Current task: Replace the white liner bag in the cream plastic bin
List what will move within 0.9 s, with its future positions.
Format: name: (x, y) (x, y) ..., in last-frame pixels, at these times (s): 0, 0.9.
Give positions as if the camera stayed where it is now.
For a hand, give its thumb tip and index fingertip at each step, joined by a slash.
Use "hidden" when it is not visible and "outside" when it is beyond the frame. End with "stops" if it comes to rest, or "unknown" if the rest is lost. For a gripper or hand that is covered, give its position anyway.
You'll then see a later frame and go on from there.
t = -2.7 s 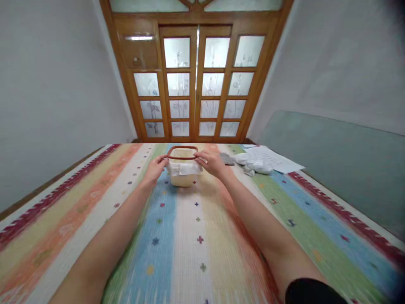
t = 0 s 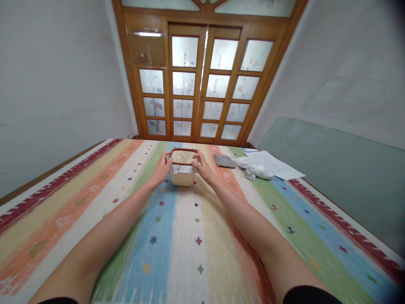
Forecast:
left hand: (172, 158)/(172, 154) (186, 176)/(173, 147)

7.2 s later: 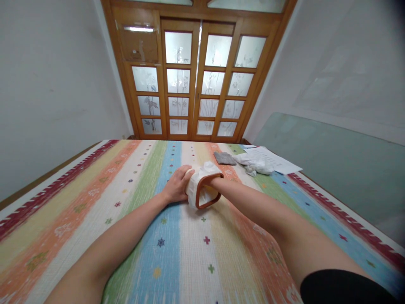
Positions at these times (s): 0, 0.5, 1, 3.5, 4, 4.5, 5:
cream plastic bin: (200, 187) (200, 183) (192, 173) (189, 165) (193, 172) (187, 166) (195, 166)
brown bin rim ring: (209, 191) (207, 185) (196, 173) (193, 163) (196, 172) (190, 164) (200, 160)
white liner bag: (198, 180) (195, 177) (186, 168) (182, 166) (182, 173) (178, 169) (188, 167)
left hand: (192, 192)/(195, 172) (193, 192)/(191, 168) (184, 182)/(181, 161) (187, 179)/(179, 159) (187, 182)/(181, 162) stops

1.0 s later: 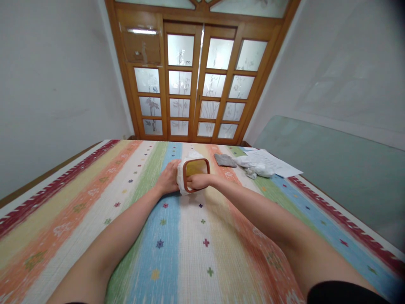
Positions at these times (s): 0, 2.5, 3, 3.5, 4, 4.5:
cream plastic bin: (192, 175) (190, 166) (194, 173) (187, 167) (196, 168) (192, 172)
brown bin rim ring: (196, 175) (194, 164) (197, 173) (191, 166) (200, 161) (197, 170)
white liner bag: (187, 170) (182, 167) (183, 174) (178, 170) (188, 168) (182, 171)
right hand: (186, 186)/(185, 188) (176, 168)/(179, 172) (185, 202)/(184, 192) (189, 189)/(190, 182) (184, 166)/(186, 172) (189, 194)/(188, 187)

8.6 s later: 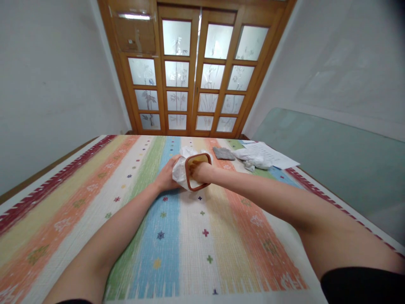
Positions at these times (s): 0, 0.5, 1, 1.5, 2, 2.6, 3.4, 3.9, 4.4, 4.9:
cream plastic bin: (190, 171) (182, 160) (185, 159) (209, 163) (219, 158) (229, 153) stops
brown bin rim ring: (198, 171) (186, 156) (190, 151) (211, 148) (222, 144) (233, 140) stops
white liner bag: (183, 169) (175, 160) (178, 157) (209, 158) (219, 153) (229, 147) stops
right hand: (198, 178)/(193, 179) (190, 169)/(185, 173) (185, 167)/(188, 165) (225, 157)/(222, 157) unknown

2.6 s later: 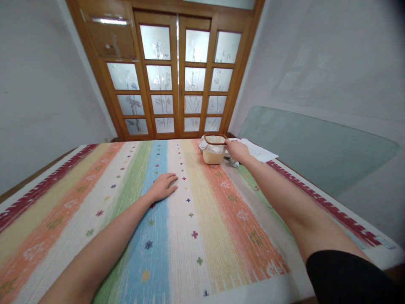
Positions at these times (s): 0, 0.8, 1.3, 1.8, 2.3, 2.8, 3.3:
left hand: (177, 187)/(179, 179) (173, 182)/(175, 176) (172, 179)/(171, 170) (173, 180)/(171, 169) (176, 185)/(173, 171) stops
right hand: (226, 146)/(226, 145) (204, 166)/(201, 165) (180, 175)/(179, 170) (178, 180)/(177, 170) (180, 185)/(179, 172) unknown

